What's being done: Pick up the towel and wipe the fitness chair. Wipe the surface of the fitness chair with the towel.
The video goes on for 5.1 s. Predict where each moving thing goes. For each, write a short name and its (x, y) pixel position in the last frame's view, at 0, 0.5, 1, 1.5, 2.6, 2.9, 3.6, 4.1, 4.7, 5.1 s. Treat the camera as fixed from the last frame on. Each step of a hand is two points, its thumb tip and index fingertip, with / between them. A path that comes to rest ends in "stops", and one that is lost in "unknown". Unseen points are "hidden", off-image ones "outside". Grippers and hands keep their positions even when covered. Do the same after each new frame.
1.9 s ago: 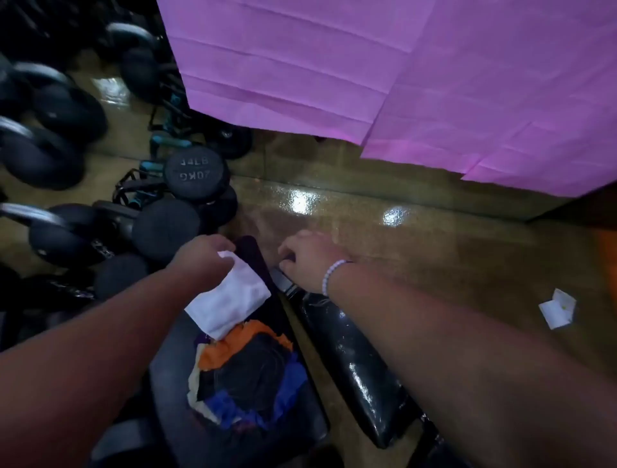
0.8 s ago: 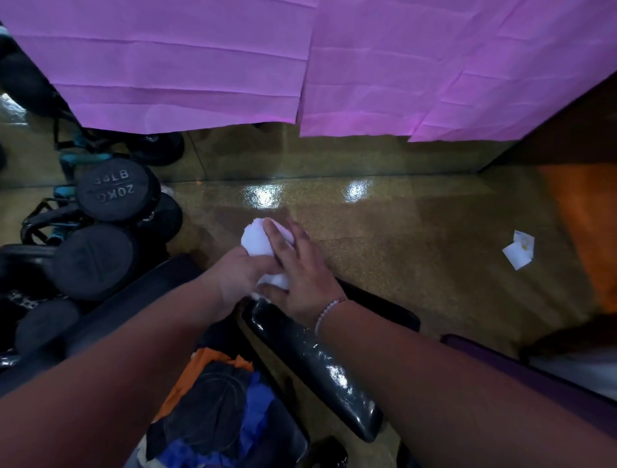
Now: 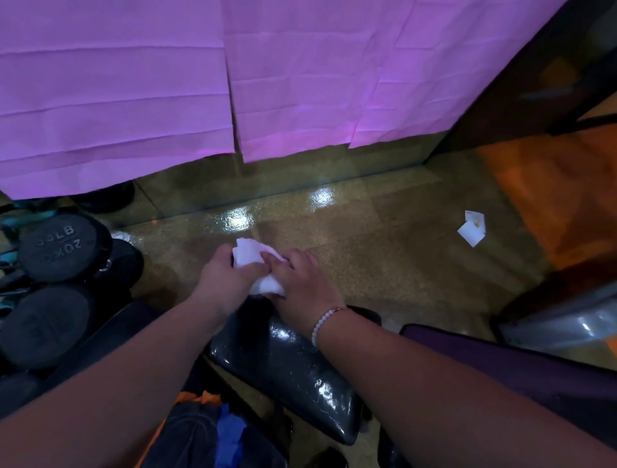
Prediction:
white towel: (258, 265) (500, 241) outside outside hidden outside hidden outside hidden hidden
left hand: (271, 262)/(256, 251) (581, 168)/(552, 161) outside unknown
right hand: (269, 289)/(265, 251) (499, 266)/(494, 219) outside outside outside outside unknown

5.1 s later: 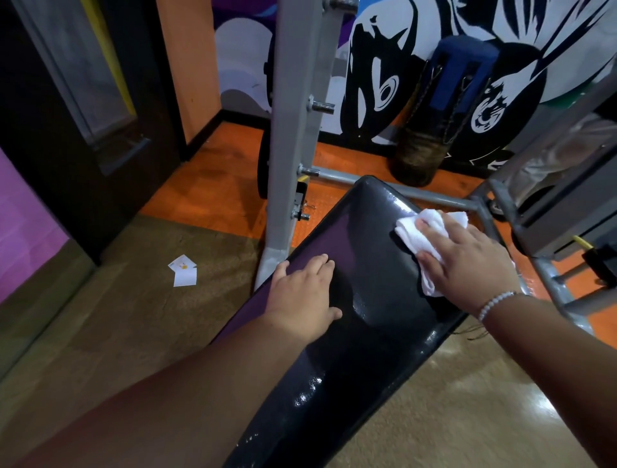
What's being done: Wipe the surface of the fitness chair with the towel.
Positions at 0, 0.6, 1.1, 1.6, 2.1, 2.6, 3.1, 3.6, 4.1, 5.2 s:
white towel: (434, 246) (436, 237) (444, 247) (379, 343) (413, 245) (346, 334) (351, 230) (338, 221) (352, 254) (319, 258)
left hand: (343, 303)/(333, 252) (342, 303)/(332, 252) (342, 303)/(332, 253) (341, 301)/(331, 251) (338, 304)/(329, 254) (299, 284)/(326, 249) (304, 292)/(302, 244) (310, 298)/(300, 244) (331, 257)/(322, 212) (344, 249)/(325, 217)
right hand: (420, 253)/(420, 229) (425, 236)/(433, 208) (431, 252)/(430, 219) (350, 384)/(347, 351) (382, 235)/(387, 203) (320, 352)/(316, 312) (316, 229)/(318, 201) (304, 220)/(319, 214) (324, 234)/(323, 224) (372, 189)/(365, 178)

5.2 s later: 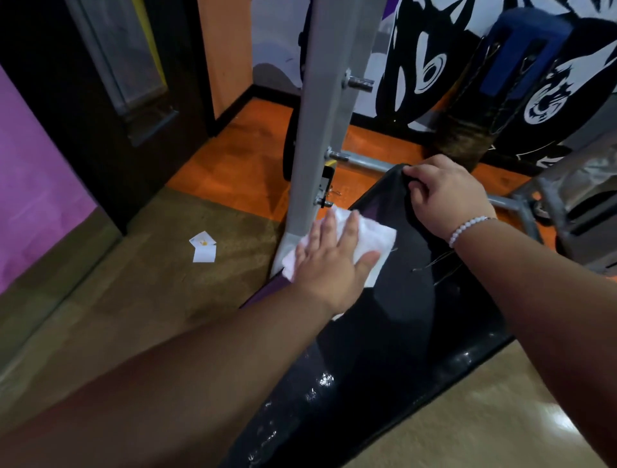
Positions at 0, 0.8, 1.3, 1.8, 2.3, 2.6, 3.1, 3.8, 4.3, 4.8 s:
white towel: (342, 256) (341, 249) (309, 290) (311, 345) (347, 328) (295, 380) (399, 321) (311, 446) (363, 335) (298, 342)
left hand: (373, 249)/(354, 210) (360, 227)/(340, 207) (336, 291)/(323, 251) (335, 374)/(350, 326) (376, 361)/(387, 309) (314, 422)/(340, 373) (429, 359)/(458, 311) outside (395, 364)/(400, 307) (338, 357)/(322, 304)
right hand: (414, 181)/(406, 167) (418, 179)/(409, 166) (415, 179)/(408, 164) (422, 180)/(410, 165) (418, 179)/(406, 165) (441, 191)/(433, 170) (489, 205)/(490, 214) (493, 206)/(501, 214) (492, 204)/(505, 209) (490, 203)/(504, 209)

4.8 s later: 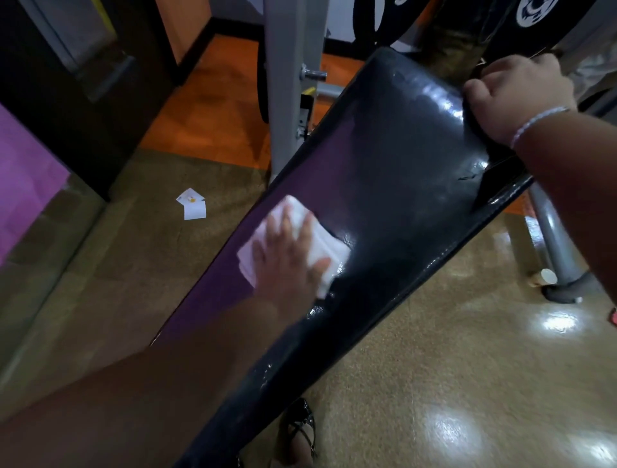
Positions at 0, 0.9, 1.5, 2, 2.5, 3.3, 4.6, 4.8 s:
white towel: (292, 251) (272, 227) (303, 334) (286, 290) (224, 345) (215, 293) (195, 330) (230, 322)
left hand: (332, 257)/(311, 214) (303, 220)/(280, 180) (324, 374)/(346, 330) (322, 311)/(313, 259) (247, 326)/(218, 298) (230, 264)/(212, 248) (201, 298)/(184, 288) (257, 316)/(236, 282)
right hand: (474, 75)/(489, 87) (472, 75)/(488, 88) (468, 76)/(487, 91) (451, 79)/(460, 81) (266, 252)/(258, 233) (267, 250)/(256, 230) (226, 251)/(224, 248) (227, 251)/(227, 247)

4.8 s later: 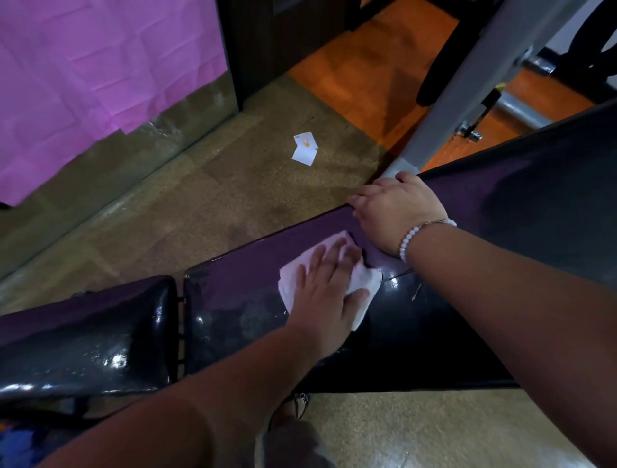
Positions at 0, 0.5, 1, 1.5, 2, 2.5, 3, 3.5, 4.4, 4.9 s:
white towel: (330, 280) (263, 272) (313, 306) (322, 286) (283, 299) (287, 313) (350, 325) (301, 324) (319, 355) (278, 360)
left hand: (363, 292)/(353, 243) (281, 248)/(272, 229) (339, 327)/(338, 275) (356, 288)/(336, 246) (306, 276)/(288, 252) (319, 316)/(313, 282) (384, 353)/(390, 310) (332, 347)/(339, 309) (341, 394)/(362, 360) (306, 392)/(315, 349)

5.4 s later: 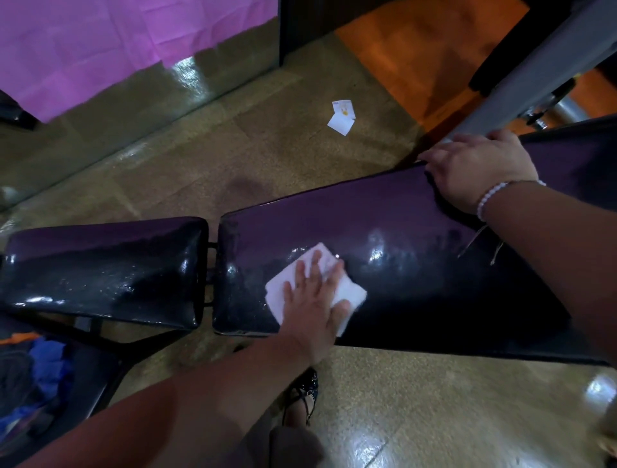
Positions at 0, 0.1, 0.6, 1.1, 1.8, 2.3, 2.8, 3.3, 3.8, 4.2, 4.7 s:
white towel: (314, 291) (339, 300) (303, 304) (351, 274) (258, 293) (382, 268) (319, 233) (318, 209) (300, 206) (272, 208) (260, 213)
left hand: (350, 297)/(342, 258) (370, 322)/(375, 278) (332, 325)/(339, 286) (386, 283)/(386, 241) (279, 279)/(266, 251) (414, 286)/(422, 246) (342, 241)/(349, 209) (342, 209)/(348, 185) (320, 202)/(327, 183) (289, 199)/(297, 188) (278, 205)/(279, 191)
right hand: (431, 161)/(427, 158) (430, 161)/(427, 159) (430, 160)/(427, 155) (429, 161)/(427, 157) (429, 160)/(426, 156) (428, 160)/(429, 159) (428, 156)/(421, 153) (347, 184)/(349, 170) (342, 178)/(349, 175) (343, 178)/(355, 181) (290, 184)/(295, 180)

